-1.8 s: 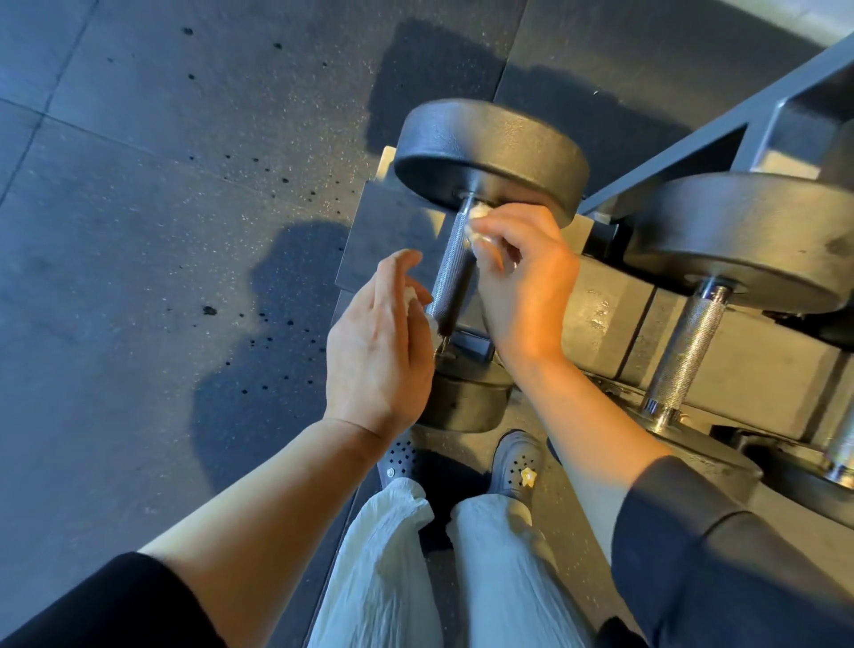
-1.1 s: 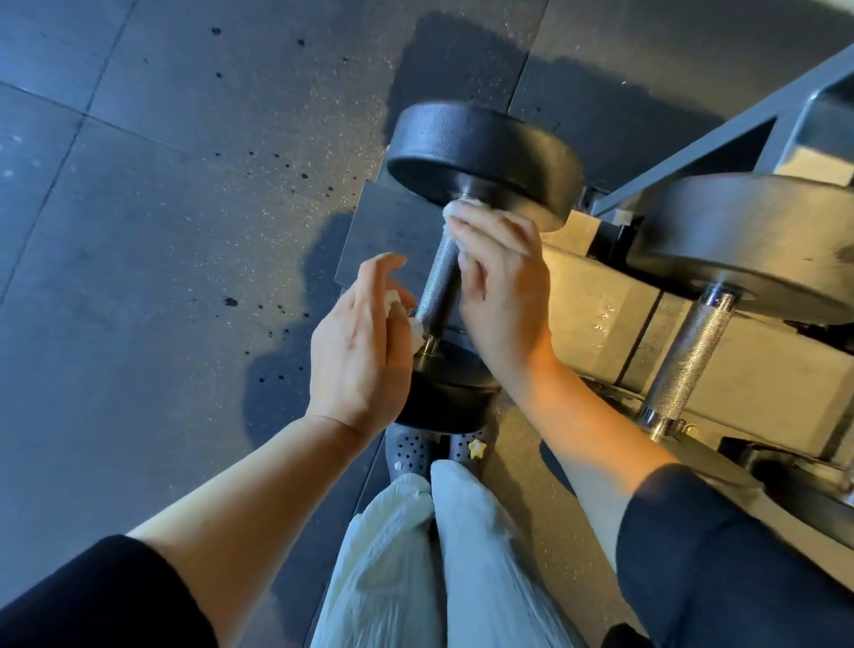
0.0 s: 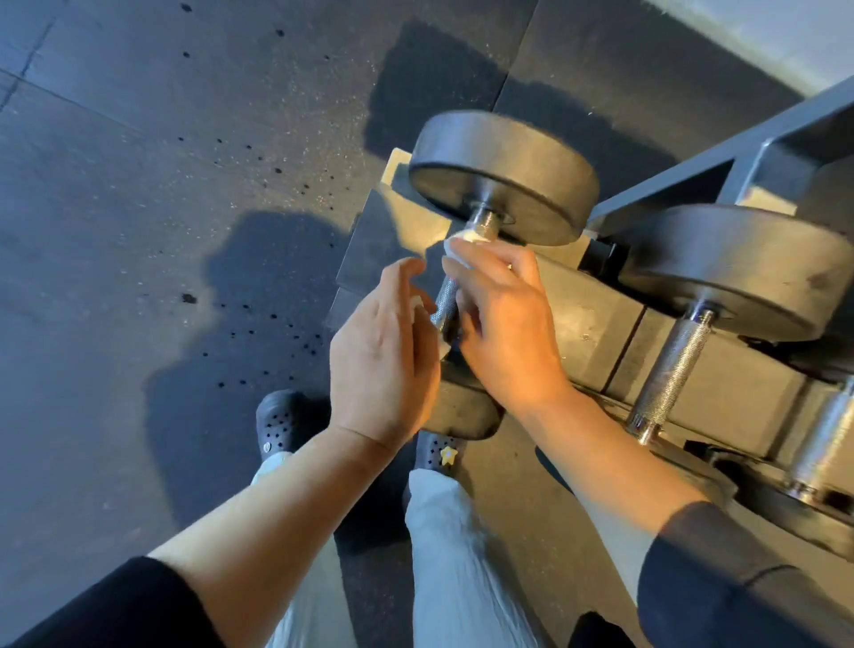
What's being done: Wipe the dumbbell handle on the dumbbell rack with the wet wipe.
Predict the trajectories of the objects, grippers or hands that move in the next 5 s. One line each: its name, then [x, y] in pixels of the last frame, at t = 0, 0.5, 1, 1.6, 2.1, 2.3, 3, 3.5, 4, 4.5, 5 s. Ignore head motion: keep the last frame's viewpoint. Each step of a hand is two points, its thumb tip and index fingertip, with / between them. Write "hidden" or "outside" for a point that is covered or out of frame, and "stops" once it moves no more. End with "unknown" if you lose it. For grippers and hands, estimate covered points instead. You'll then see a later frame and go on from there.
crumpled white wet wipe: [464, 242] [430, 282] [443, 252] [426, 293] [452, 231] [451, 255] [512, 271] [481, 333] [472, 319] [621, 195] hidden
balled-up white tissue: [427, 318] [389, 317] [385, 304] [384, 309] [387, 310] [388, 311] [424, 286] [428, 308] [419, 311] [471, 75] hidden
left hand: [420, 305]/[423, 259] [385, 307]/[402, 263] [381, 313]/[397, 270] [376, 318]/[398, 279] [377, 323]/[395, 280] [376, 327]/[395, 282] [421, 290]/[442, 256] [426, 309]/[442, 260] [413, 304]/[430, 259] [514, 146]/[508, 46] unknown
right hand: [460, 297]/[453, 260] [444, 311]/[424, 292] [475, 312]/[445, 277] [454, 319]/[424, 317] [474, 271]/[458, 271] [482, 288]/[448, 268] [531, 293]/[512, 264] [489, 337]/[473, 322] [483, 318]/[475, 304] [632, 221]/[671, 137] unknown

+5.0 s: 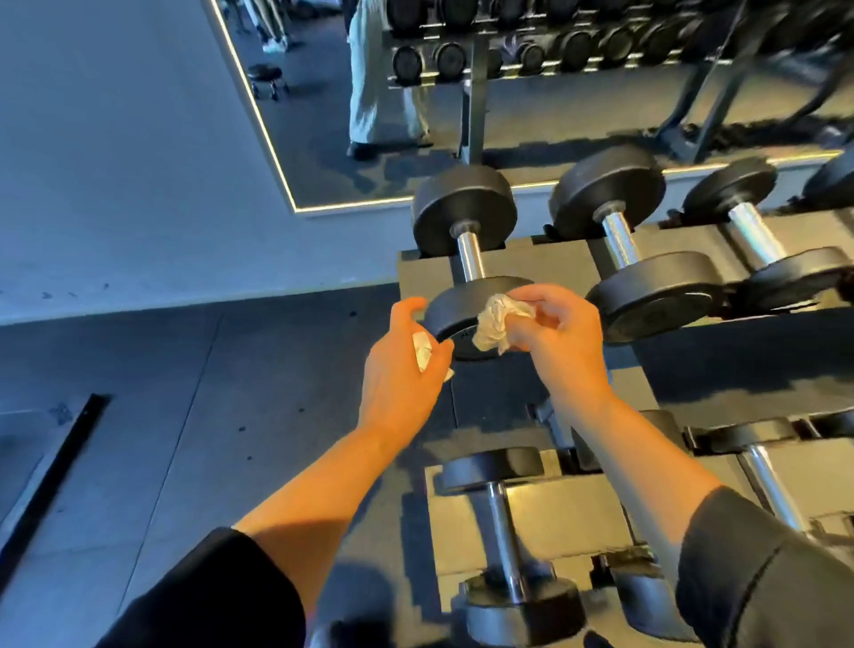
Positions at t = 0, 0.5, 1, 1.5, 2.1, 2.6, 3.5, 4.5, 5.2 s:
crumpled white wet wipe: [499, 321] [465, 261] [514, 233] [518, 244] [450, 270] [453, 287] [462, 266] [470, 260] [485, 277]
balled-up white tissue: [426, 353] [385, 238] [463, 204] [503, 206] [497, 208] [487, 215] [482, 214] [514, 263] hidden
left hand: [446, 336]/[423, 295] [400, 248]/[414, 201] [466, 213]/[500, 184] [497, 212]/[531, 211] [496, 211]/[517, 222] [484, 220]/[479, 235] [486, 220]/[480, 235] [507, 265]/[525, 278] [522, 265]/[530, 279]
right hand: [508, 321]/[504, 301] [484, 268]/[481, 237] [503, 236]/[524, 215] [514, 241]/[535, 234] [444, 275]/[456, 270] [452, 287]/[465, 288] [455, 270]/[471, 261] [458, 267]/[481, 255] [488, 274]/[505, 286]

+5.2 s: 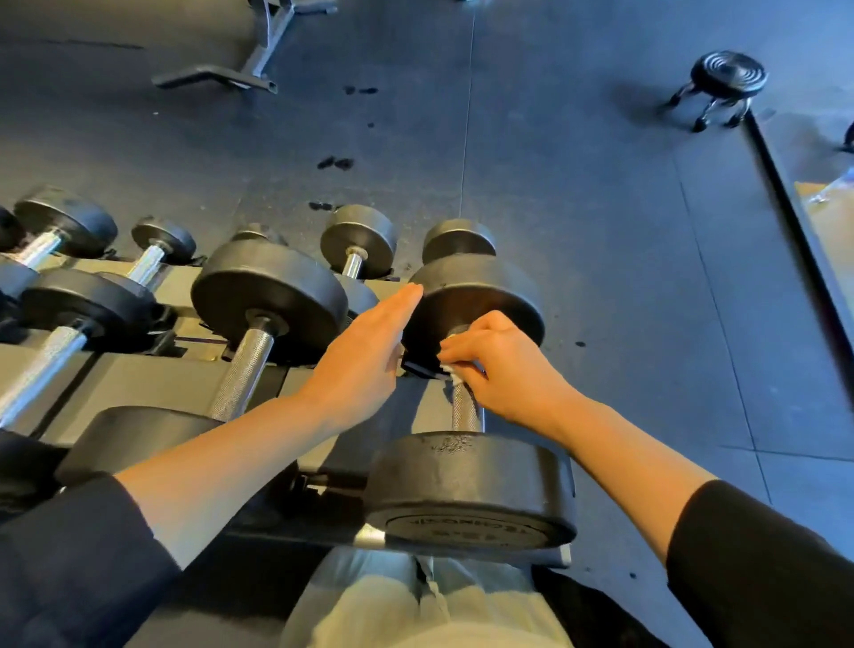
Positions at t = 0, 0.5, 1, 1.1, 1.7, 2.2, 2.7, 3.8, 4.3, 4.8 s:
crumpled white wet wipe: [451, 365] [443, 401] [436, 400] [435, 424] [433, 369] [302, 331] [288, 361] [265, 356] [244, 346] [246, 372]
balled-up white tissue: hidden hidden hidden hidden hidden hidden [169, 353] [156, 365] stops
left hand: [405, 343]/[421, 278] [364, 357]/[416, 305] [412, 388]/[426, 309] [400, 376]/[423, 300] [367, 357]/[400, 293] [259, 312]/[282, 244] [175, 346]/[183, 281] [158, 350]/[176, 293] stops
right hand: [449, 356]/[430, 344] [444, 394]/[427, 388] [442, 404]/[423, 394] [442, 425]/[426, 418] [438, 373]/[429, 361] [317, 325]/[297, 320] [282, 357]/[283, 351] [253, 348]/[253, 340] [219, 350]/[239, 349] [237, 374]/[226, 357]

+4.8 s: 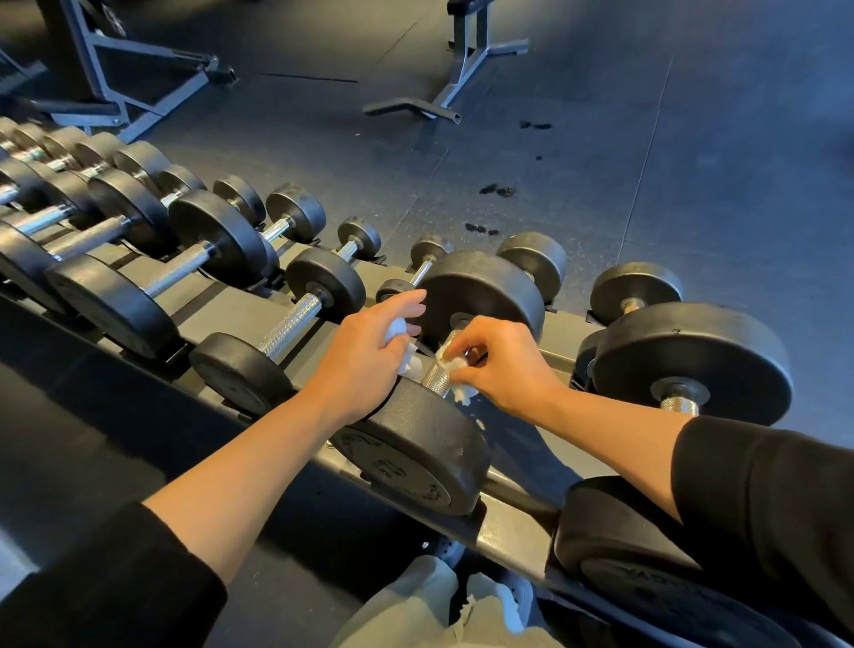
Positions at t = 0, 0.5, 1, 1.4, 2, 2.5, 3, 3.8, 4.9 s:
crumpled white wet wipe: [455, 366] [456, 339] [442, 333] [425, 366] [420, 328] [409, 369] [418, 369] [324, 319] [290, 338]
balled-up white tissue: [399, 341] [407, 339] [395, 303] hidden hidden hidden hidden [238, 299] [224, 317]
left hand: [403, 330]/[424, 285] [411, 334]/[430, 285] [400, 304]/[420, 253] [418, 327]/[441, 258] [408, 323]/[431, 262] [410, 322]/[430, 263] [406, 321]/[430, 263] [249, 292]/[252, 245] [230, 312]/[234, 266]
right hand: [448, 365]/[441, 348] [460, 354]/[444, 327] [444, 336]/[434, 316] [430, 377]/[413, 358] [417, 339]/[417, 329] [410, 372]/[405, 363] [412, 377]/[409, 367] [317, 317]/[314, 301] [283, 329]/[281, 325]

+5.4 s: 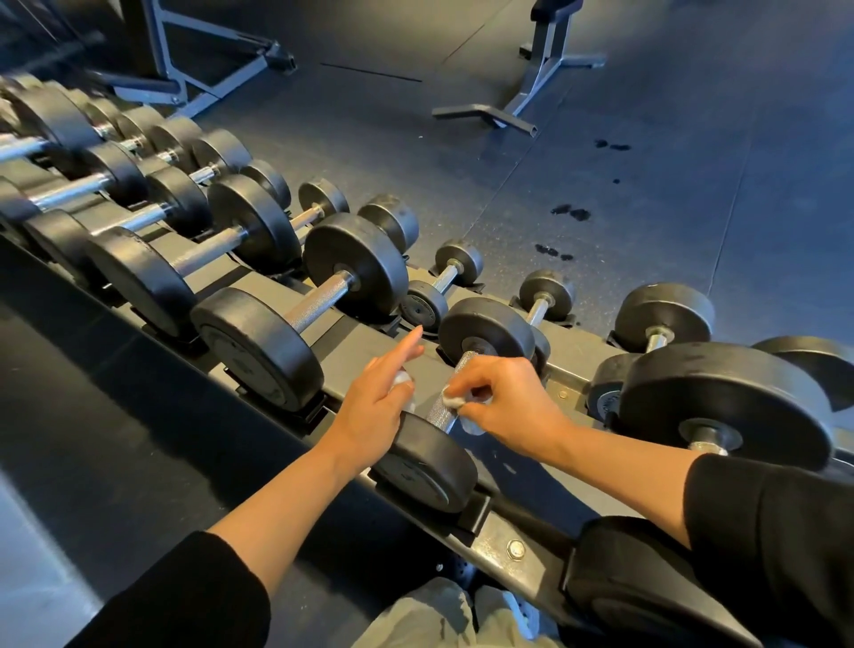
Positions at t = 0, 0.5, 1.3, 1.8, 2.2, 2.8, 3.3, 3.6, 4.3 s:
crumpled white wet wipe: [460, 402] [479, 358] [460, 414] [452, 375] [450, 402] [465, 358] [432, 367] [402, 310] [350, 303]
balled-up white tissue: [402, 386] [415, 385] [422, 385] hidden hidden hidden hidden hidden [268, 280]
left hand: [407, 376]/[419, 325] [420, 377]/[433, 325] [447, 380]/[439, 321] [436, 330]/[479, 316] [433, 321]/[490, 300] [444, 322]/[499, 291] [437, 308]/[491, 289] [396, 267]/[438, 248] [283, 270]/[298, 234]
right hand: [448, 404]/[440, 390] [483, 357]/[469, 340] [470, 409]/[443, 401] [456, 370]/[436, 360] [443, 406]/[436, 396] [467, 363]/[460, 349] [442, 366]/[429, 353] [411, 306]/[401, 296] [356, 299]/[352, 290]

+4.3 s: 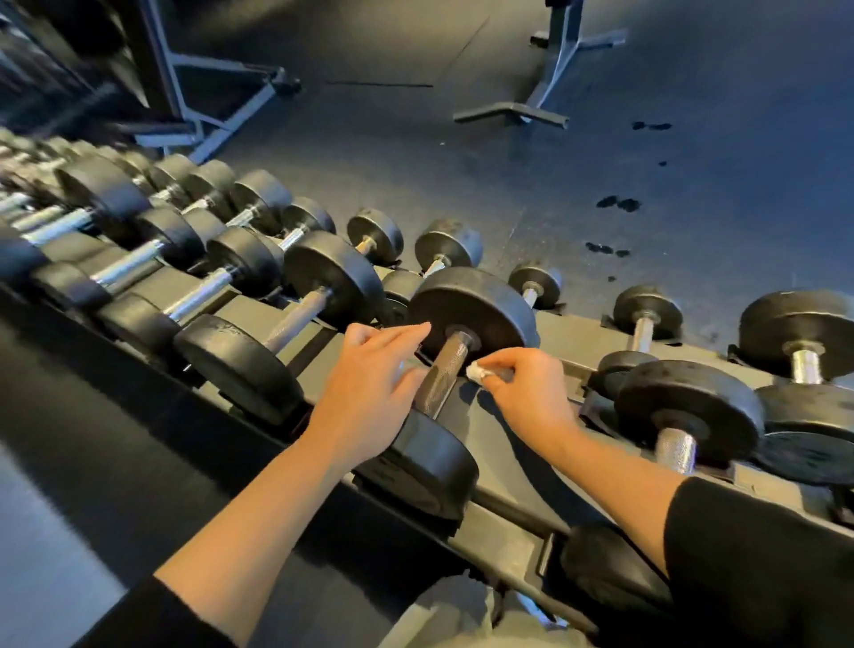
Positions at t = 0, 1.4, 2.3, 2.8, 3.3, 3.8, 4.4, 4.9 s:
crumpled white wet wipe: [479, 373] [448, 397] [432, 411] [424, 400] [417, 390] [422, 345] [411, 385] [397, 340]
left hand: [421, 357]/[431, 310] [416, 361]/[437, 321] [413, 357]/[431, 312] [403, 309]/[434, 267] [392, 305]/[435, 277] [393, 307]/[428, 276] [396, 311]/[426, 277] [387, 296]/[422, 269]
right hand: [486, 368]/[477, 357] [448, 393]/[432, 379] [442, 419]/[410, 412] [449, 350]/[424, 339] [437, 395]/[408, 385] [428, 345]/[417, 329] [421, 395]/[398, 385] [411, 345]/[388, 328]

